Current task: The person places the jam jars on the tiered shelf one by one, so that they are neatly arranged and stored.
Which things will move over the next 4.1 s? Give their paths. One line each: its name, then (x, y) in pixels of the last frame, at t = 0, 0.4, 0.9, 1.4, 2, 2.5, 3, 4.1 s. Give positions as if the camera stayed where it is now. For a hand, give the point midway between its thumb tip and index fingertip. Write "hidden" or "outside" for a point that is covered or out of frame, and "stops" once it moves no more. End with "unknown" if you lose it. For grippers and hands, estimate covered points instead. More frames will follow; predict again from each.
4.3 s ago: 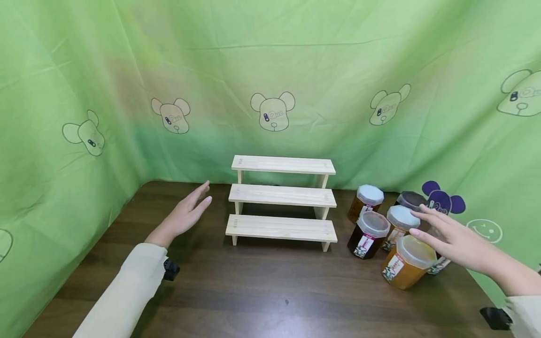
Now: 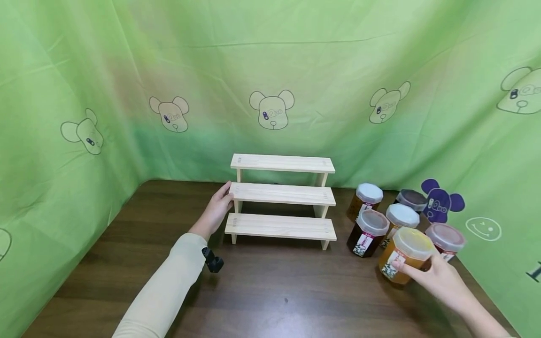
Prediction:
orange jam jar with yellowish lid: (406, 255) (413, 241) (406, 224) (369, 210) (332, 188) (303, 173) (286, 157) (274, 148)
right hand: (419, 251) (425, 237) (413, 220) (379, 206) (342, 184) (314, 169) (299, 155) (288, 144)

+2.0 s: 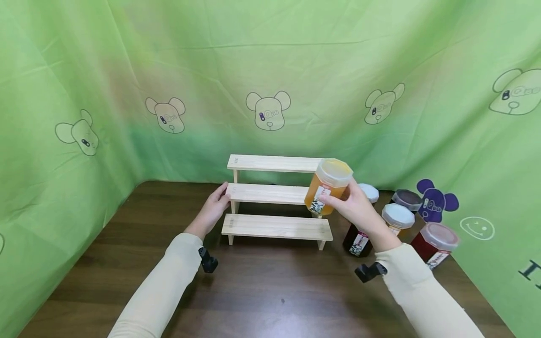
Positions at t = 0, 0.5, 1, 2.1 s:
orange jam jar with yellowish lid: (328, 188) (299, 173) (282, 158) (270, 148)
right hand: (338, 184) (310, 170) (295, 155) (284, 145)

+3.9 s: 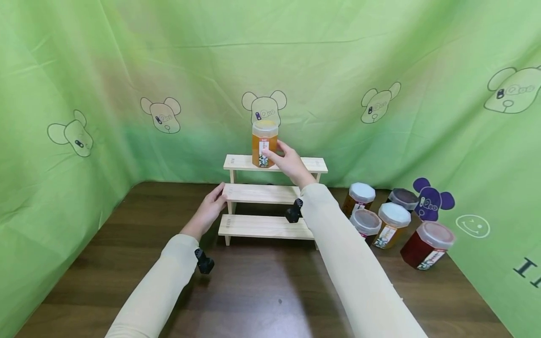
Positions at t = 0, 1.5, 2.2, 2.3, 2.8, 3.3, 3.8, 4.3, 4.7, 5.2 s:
right hand: (282, 143) (296, 149) (323, 165) (332, 167) (363, 182) (381, 200) (383, 216) (371, 231) stops

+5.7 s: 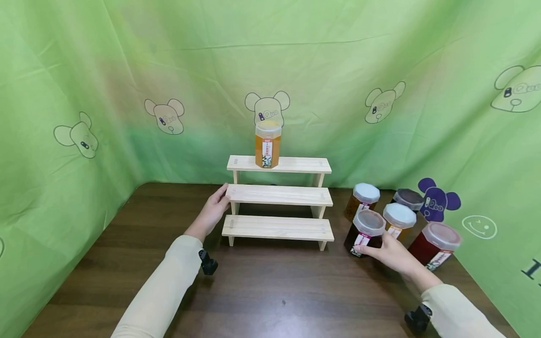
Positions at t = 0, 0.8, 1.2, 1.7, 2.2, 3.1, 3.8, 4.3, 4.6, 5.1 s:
dark purple jam jar with pink-topped label: (364, 234) (370, 212) (366, 200) (349, 189) (331, 172) (304, 149) (298, 150) stops
right hand: (375, 234) (381, 215) (378, 204) (359, 194) (342, 177) (315, 153) stops

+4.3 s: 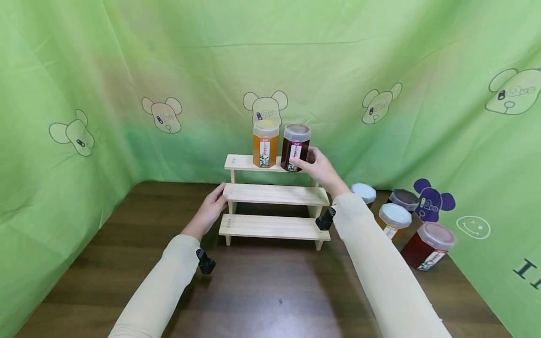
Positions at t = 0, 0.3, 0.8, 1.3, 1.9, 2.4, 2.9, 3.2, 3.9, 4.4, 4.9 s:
right hand: (312, 153) (313, 153) (312, 152) (311, 151) (311, 151) (311, 150) (312, 150) (313, 152) (321, 158) (337, 166) (362, 178)

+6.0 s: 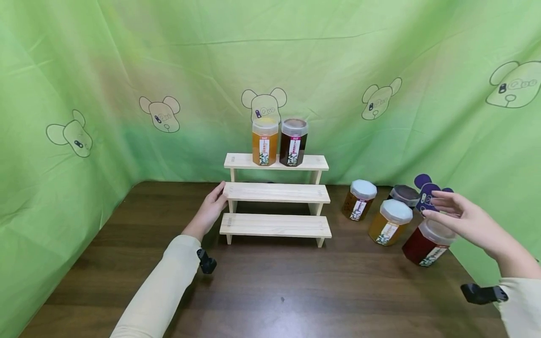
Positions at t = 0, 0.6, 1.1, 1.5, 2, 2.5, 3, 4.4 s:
red jam jar with pinkish lid: (429, 242) (429, 242) (429, 243) (429, 242) (430, 242) (430, 243) (437, 233) (399, 205)
right hand: (444, 203) (458, 223) (448, 240) (439, 244) (440, 241) (441, 242) (449, 238) (405, 208)

